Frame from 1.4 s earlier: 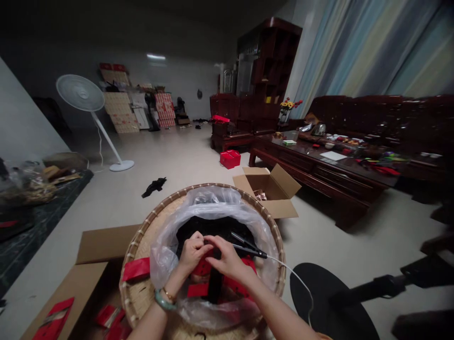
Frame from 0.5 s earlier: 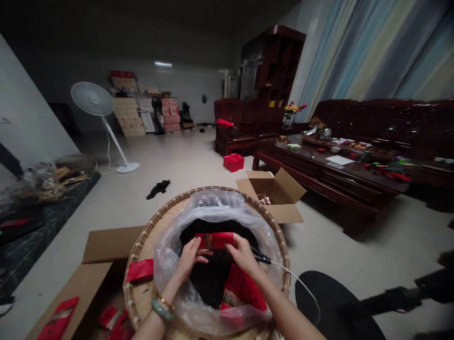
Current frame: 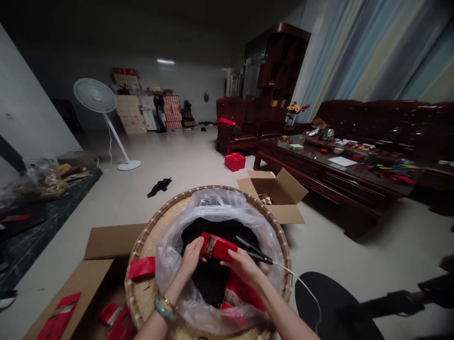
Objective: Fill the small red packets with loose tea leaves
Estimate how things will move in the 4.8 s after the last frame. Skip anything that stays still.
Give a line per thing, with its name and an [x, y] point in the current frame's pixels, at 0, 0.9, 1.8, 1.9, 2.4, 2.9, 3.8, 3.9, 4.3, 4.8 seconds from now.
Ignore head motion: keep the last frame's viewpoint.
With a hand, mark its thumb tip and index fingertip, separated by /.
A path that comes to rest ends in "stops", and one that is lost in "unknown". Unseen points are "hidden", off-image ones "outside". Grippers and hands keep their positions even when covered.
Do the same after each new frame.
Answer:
small red tea packet: [219, 248] [212, 262] [192, 256] [191, 257] [196, 258] [205, 254] stops
left hand: [206, 238]/[209, 243] [217, 244]/[217, 258] [183, 237]/[201, 242] [183, 237]/[202, 242] [187, 238]/[204, 243] [201, 233]/[214, 241] [199, 237]/[214, 241] stops
right hand: [228, 250]/[220, 244] [214, 247]/[217, 265] [212, 264]/[207, 236] [213, 265]/[208, 236] [216, 254]/[211, 242] [221, 232]/[212, 225] [217, 232]/[206, 221] [215, 239]/[206, 228] [214, 237]/[209, 236] [212, 253]/[211, 247]

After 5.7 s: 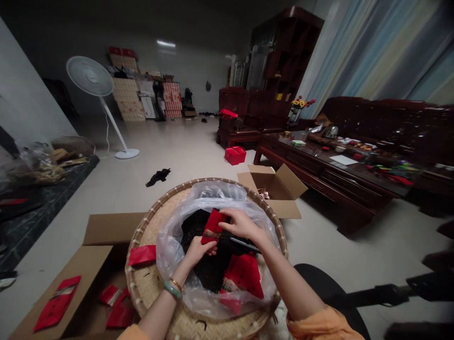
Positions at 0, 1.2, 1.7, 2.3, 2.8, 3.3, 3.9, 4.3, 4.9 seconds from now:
small red tea packet: [213, 229] [215, 234] [215, 239] [214, 248] [211, 246] [214, 251] [214, 254] stops
black corded handheld heat sealer: [243, 245] [243, 245] [243, 245] [243, 245] [241, 239] [228, 235] [224, 236] stops
left hand: [218, 242]/[216, 245] [214, 226]/[214, 220] [213, 227]/[214, 225] [218, 236]/[220, 235] [215, 234]/[218, 233] [220, 238]/[222, 240] [207, 225]/[222, 229] stops
right hand: [220, 224]/[217, 218] [218, 229]/[216, 221] [217, 226]/[219, 227] [215, 231]/[216, 234] [245, 250]/[244, 235] [226, 239]/[222, 229] [222, 239]/[218, 230] stops

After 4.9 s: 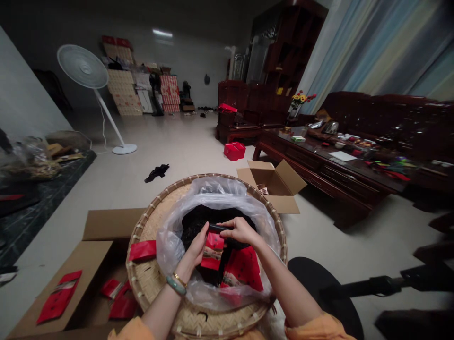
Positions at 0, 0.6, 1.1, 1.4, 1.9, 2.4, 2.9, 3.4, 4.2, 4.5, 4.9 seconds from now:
small red tea packet: [213, 250] [213, 250] [213, 251] [211, 250] [211, 249] [213, 247] [216, 250] [225, 229] hidden hidden hidden
black corded handheld heat sealer: [226, 233] [226, 233] [226, 233] [226, 230] [231, 223] [237, 233] [245, 236] stops
left hand: [210, 223]/[221, 225] [209, 223]/[221, 226] [209, 223]/[223, 231] [207, 222]/[222, 237] [208, 224]/[222, 239] [216, 228]/[215, 231] [216, 229]/[217, 234] [206, 225]/[215, 224] [219, 234]/[222, 233] [226, 242]/[227, 239] [228, 253]/[232, 252]
right hand: [222, 235]/[217, 226] [222, 236]/[218, 227] [222, 236]/[222, 230] [222, 235]/[222, 227] [230, 226]/[228, 225] [231, 227]/[232, 222] [222, 228]/[223, 234] [232, 215]/[234, 220] [248, 262]/[244, 260] [245, 257]/[241, 254] [244, 271]/[237, 255]

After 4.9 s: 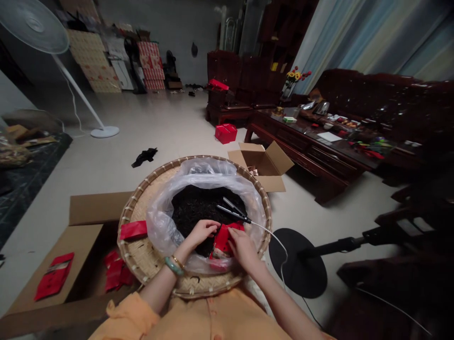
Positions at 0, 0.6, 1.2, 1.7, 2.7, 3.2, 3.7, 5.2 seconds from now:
small red tea packet: [222, 242] [224, 245] [211, 252] [202, 247] [205, 239] [196, 232] hidden [204, 208]
left hand: [217, 228]/[221, 226] [219, 236]/[222, 231] [210, 247]/[214, 244] [200, 234]/[208, 243] [204, 220]/[214, 232] [195, 219]/[206, 224] unknown
right hand: [231, 241]/[226, 229] [231, 230]/[226, 227] [215, 237]/[216, 234] [209, 237]/[208, 236] [208, 226]/[210, 236] [212, 197]/[209, 205] [213, 199]/[209, 187] [212, 204]/[202, 199]

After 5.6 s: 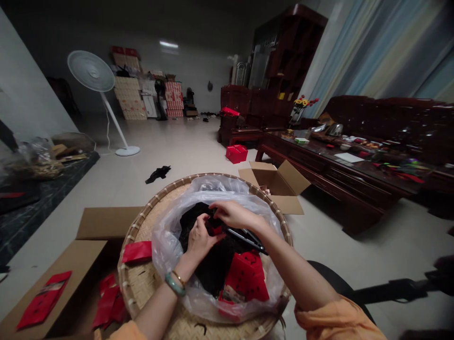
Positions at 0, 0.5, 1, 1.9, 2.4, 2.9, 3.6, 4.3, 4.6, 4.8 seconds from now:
small red tea packet: [214, 229] [215, 231] [209, 237] [211, 232] [209, 233] [209, 236] [212, 230] [213, 237] stops
left hand: [223, 234]/[209, 217] [221, 236]/[209, 212] [216, 242]/[201, 215] [220, 238]/[202, 208] [218, 237]/[202, 208] [214, 237]/[201, 210] [215, 230]/[218, 228] [222, 242]/[219, 229] stops
right hand: [221, 217]/[208, 213] [221, 238]/[217, 236] [221, 239]/[214, 217] [224, 219]/[216, 215] [212, 234]/[205, 228] [209, 244]/[210, 235] [215, 220]/[216, 218] [212, 227]/[219, 229] [212, 228]/[216, 228] [212, 227]/[215, 227]

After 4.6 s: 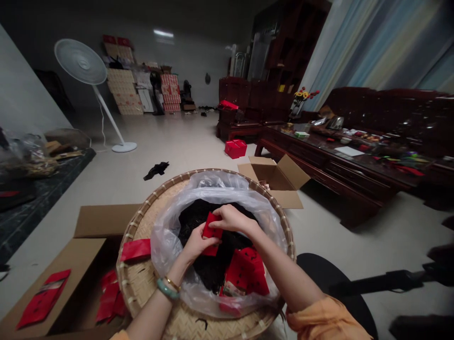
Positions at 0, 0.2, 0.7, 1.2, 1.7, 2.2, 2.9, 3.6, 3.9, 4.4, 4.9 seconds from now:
small red tea packet: [211, 233] [211, 234] [212, 229] [211, 234] [211, 231] [210, 233] [211, 243] [210, 241] [212, 243] [210, 249] [209, 249]
black corded handheld heat sealer: [257, 240] [257, 240] [257, 240] [257, 240] [257, 240] [257, 240] [257, 240] [243, 230] [238, 222] [219, 226] [221, 226]
left hand: [221, 240]/[217, 226] [221, 238]/[217, 225] [216, 225]/[215, 219] [212, 223]/[212, 220] [220, 238]/[214, 228] [217, 234]/[213, 225] [213, 226]/[214, 227] [213, 227]/[216, 226] [217, 229]/[219, 230] [216, 230]/[217, 230] [209, 221]/[214, 222]
right hand: [211, 226]/[215, 225] [211, 225]/[214, 224] [217, 217]/[217, 215] [216, 221]/[213, 219] [216, 236]/[214, 225] [213, 228]/[217, 226] [212, 224]/[214, 225] [244, 237]/[246, 224] [239, 228]/[237, 217] [222, 230]/[217, 227] [221, 230]/[215, 226]

